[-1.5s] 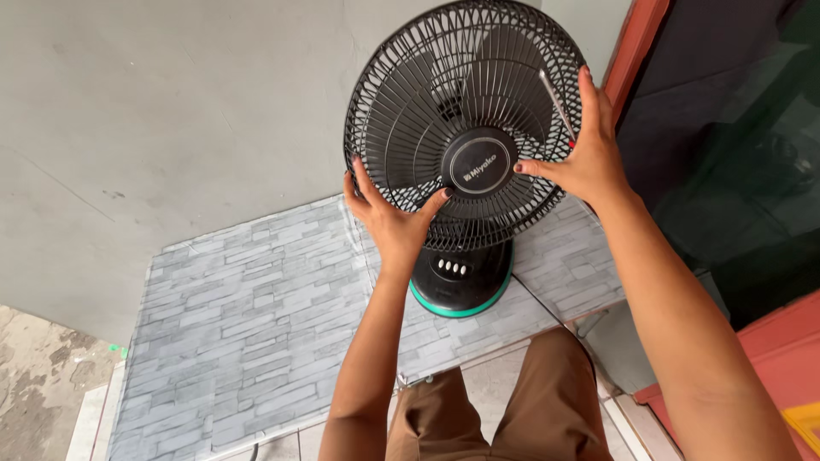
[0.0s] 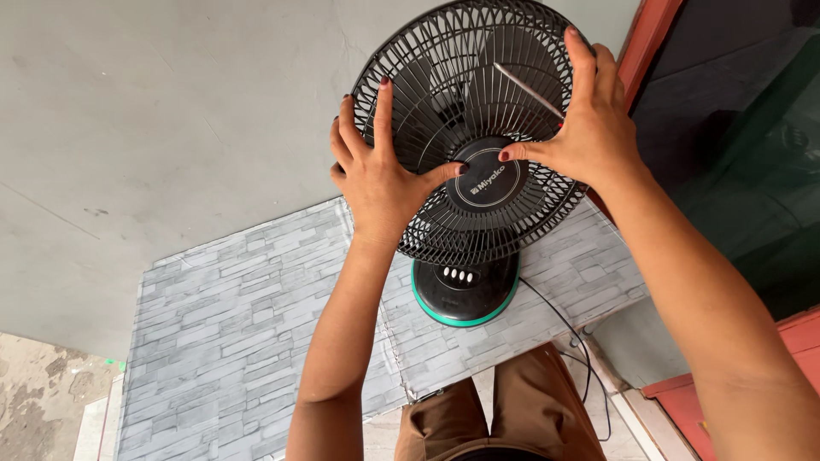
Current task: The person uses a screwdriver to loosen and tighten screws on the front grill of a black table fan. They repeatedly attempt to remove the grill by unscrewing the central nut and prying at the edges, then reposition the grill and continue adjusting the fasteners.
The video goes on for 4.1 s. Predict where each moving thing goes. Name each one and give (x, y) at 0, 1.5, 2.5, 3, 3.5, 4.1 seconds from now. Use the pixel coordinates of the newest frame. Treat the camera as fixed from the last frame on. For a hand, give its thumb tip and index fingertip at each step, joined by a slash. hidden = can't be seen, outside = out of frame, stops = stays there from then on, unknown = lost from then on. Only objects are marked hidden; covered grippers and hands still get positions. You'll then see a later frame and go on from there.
red-handled screwdriver: (550, 108) (586, 123) (597, 146) (589, 155) (583, 173) (614, 142)
round black fan logo cap: (487, 177) (488, 173) (505, 160) (506, 169) (499, 175) (497, 162)
left hand: (465, 173)/(381, 84) (451, 188)/(359, 125) (431, 211)/(359, 188) (431, 218)/(368, 182) (420, 217)/(369, 180) (402, 167)/(338, 124)
right hand: (503, 163)/(574, 31) (535, 169)/(620, 63) (542, 174)/(621, 96) (539, 177)/(620, 112) (535, 184)/(620, 128) (565, 140)/(626, 91)

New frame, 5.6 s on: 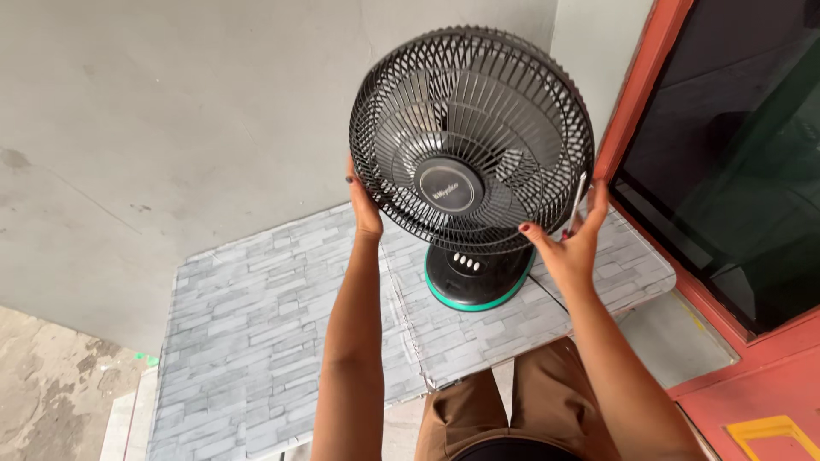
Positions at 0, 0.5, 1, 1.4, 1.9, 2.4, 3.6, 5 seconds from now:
black table fan with teal-rimmed base: (471, 166) (474, 164) (480, 165) (512, 166) stops
red-handled screwdriver: (573, 216) (576, 222) (585, 219) (616, 208) (624, 180) (612, 149) (541, 209) (527, 213)
round black fan logo cap: (447, 187) (460, 182) (466, 178) (524, 174) (532, 172) (534, 167) (535, 180) (534, 186)
left hand: (346, 178)/(353, 148) (438, 243)/(428, 242) (461, 279)/(438, 257) (508, 305)/(475, 279) (488, 270)/(431, 253) (502, 185)/(410, 123) (462, 125)/(397, 54) (477, 143)/(425, 79)
right hand: (524, 225)/(602, 178) (533, 224)/(583, 185) (544, 216)/(593, 178) (595, 193)/(621, 169) (579, 176)/(640, 142) (562, 162)/(637, 118) (515, 217)/(541, 159) (503, 209)/(553, 150)

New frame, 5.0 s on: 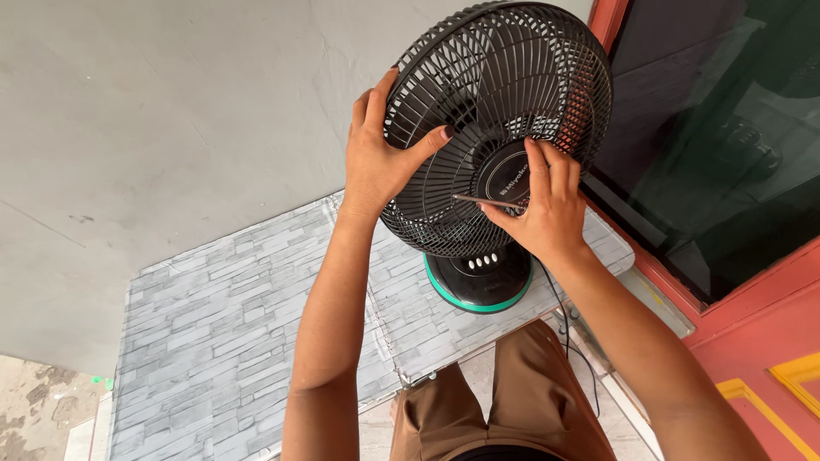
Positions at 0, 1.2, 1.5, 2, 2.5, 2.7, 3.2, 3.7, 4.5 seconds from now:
red-handled screwdriver: (507, 205) (508, 198) (510, 190) (509, 196) (516, 207) (543, 200) (613, 151) (598, 187) (563, 212)
round black fan logo cap: (512, 177) (517, 172) (518, 172) (519, 173) (510, 186) (498, 189) (479, 189) (443, 185) (420, 180)
left hand: (453, 136)/(394, 71) (450, 134)/(390, 72) (453, 133)/(390, 72) (455, 134)/(394, 73) (436, 147)/(384, 82) (418, 144)/(376, 81) (439, 163)/(383, 134) (469, 192)/(425, 154) (439, 197)/(418, 159)
right hand: (483, 203)/(530, 139) (492, 203)/(530, 132) (489, 199)/(539, 131) (494, 200)/(532, 130) (488, 210)/(526, 149) (537, 183)/(549, 154) (579, 154)/(618, 107) (552, 203)/(599, 159) (522, 218)/(577, 176)

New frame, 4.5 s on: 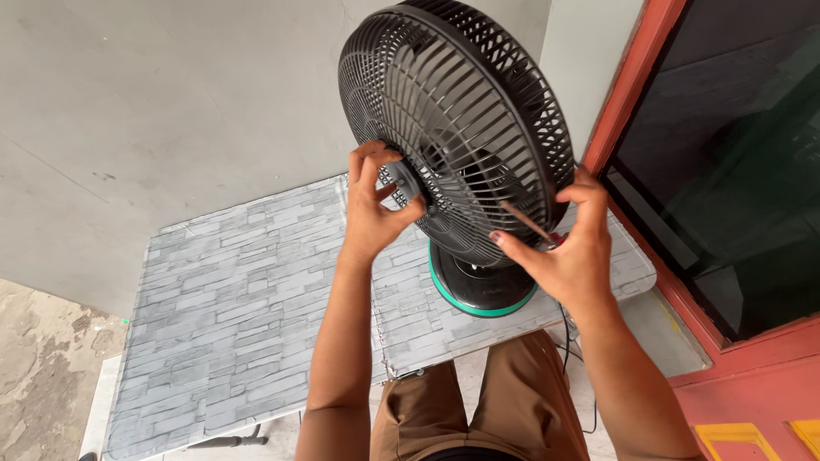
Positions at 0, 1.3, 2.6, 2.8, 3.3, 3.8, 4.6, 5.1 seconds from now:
red-handled screwdriver: (542, 233) (525, 233) (537, 223) (535, 224) (532, 224) (529, 222) (541, 217) (545, 216)
round black fan logo cap: (401, 179) (398, 177) (396, 177) (396, 177) (396, 177) (394, 177) (368, 203) (376, 193)
left hand: (420, 199)/(400, 158) (415, 201)/(398, 159) (419, 198)/(393, 154) (420, 199)/(395, 153) (419, 198)/(396, 152) (415, 198)/(390, 150) (349, 218)/(341, 166) (365, 201)/(345, 160)

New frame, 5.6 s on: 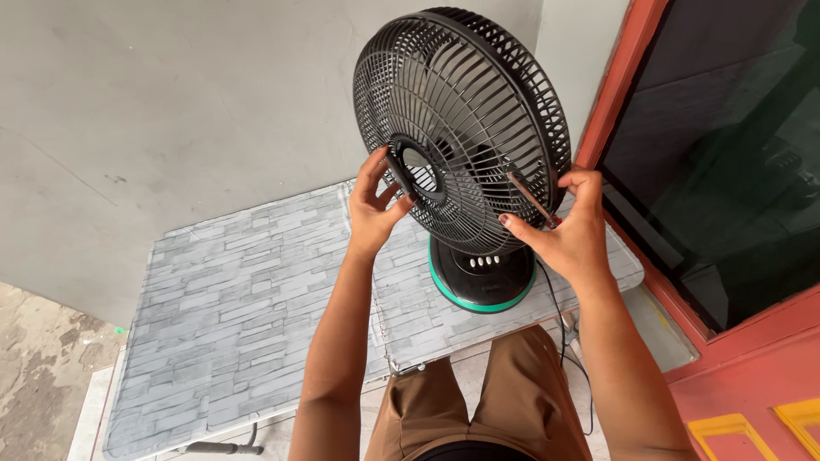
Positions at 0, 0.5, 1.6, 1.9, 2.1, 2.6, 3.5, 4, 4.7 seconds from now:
black table fan with teal-rimmed base: (466, 156) (465, 155) (473, 155) (473, 155) (473, 155) (473, 155) (473, 155) (473, 155) (484, 153)
red-handled screwdriver: (541, 209) (545, 207) (553, 234) (491, 233) (481, 228) (494, 219) (518, 219) (600, 201) (560, 214)
round black fan logo cap: (401, 179) (355, 200) (412, 236) (429, 243) (432, 248) (439, 238) (436, 241) (397, 185) (402, 176)
left hand: (411, 199)/(383, 151) (315, 205)/(346, 169) (407, 273)/(368, 184) (431, 289)/(395, 197) (433, 293)/(408, 207) (440, 283)/(404, 197) (447, 284)/(423, 201) (417, 217)/(375, 152) (419, 206)/(377, 145)
right hand: (505, 218)/(562, 181) (511, 219)/(568, 180) (506, 229)/(505, 223) (453, 238)/(452, 236) (446, 242)/(449, 236) (454, 233)/(454, 234) (483, 221)/(475, 219) (559, 187)/(608, 151) (521, 214)/(585, 146)

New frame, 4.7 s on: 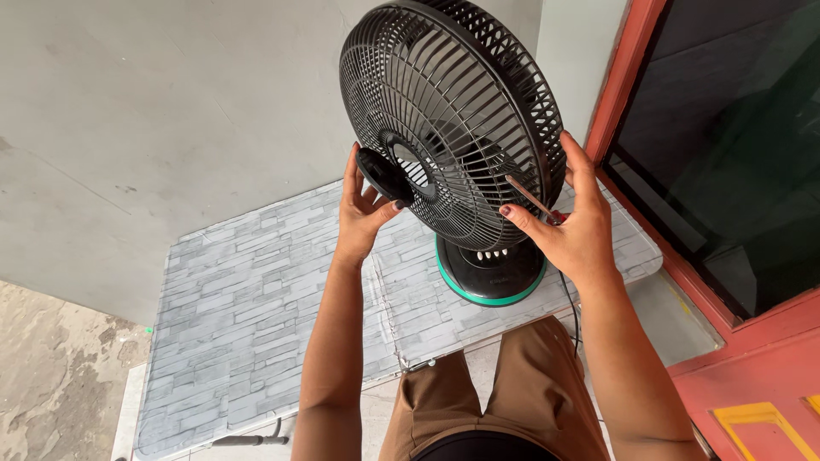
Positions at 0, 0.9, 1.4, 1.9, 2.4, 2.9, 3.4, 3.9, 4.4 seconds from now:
red-handled screwdriver: (543, 209) (544, 207) (537, 206) (533, 206) (528, 209) (525, 207) (506, 215) (511, 213) (518, 211)
round black fan logo cap: (384, 175) (361, 181) (376, 177) (386, 175) (394, 174) (395, 167) stops
left hand: (403, 206)/(358, 145) (340, 190)/(351, 161) (390, 195)/(349, 154) (415, 202)/(361, 148) (422, 206)/(373, 141) (424, 201)/(378, 134) stops
right hand: (503, 211)/(566, 135) (505, 211)/(568, 137) (499, 209)/(561, 135) (497, 210)/(556, 136) (491, 212)/(551, 140) (488, 214)/(537, 141) (472, 224)/(535, 138) (480, 222)/(539, 140) (480, 223)/(535, 143)

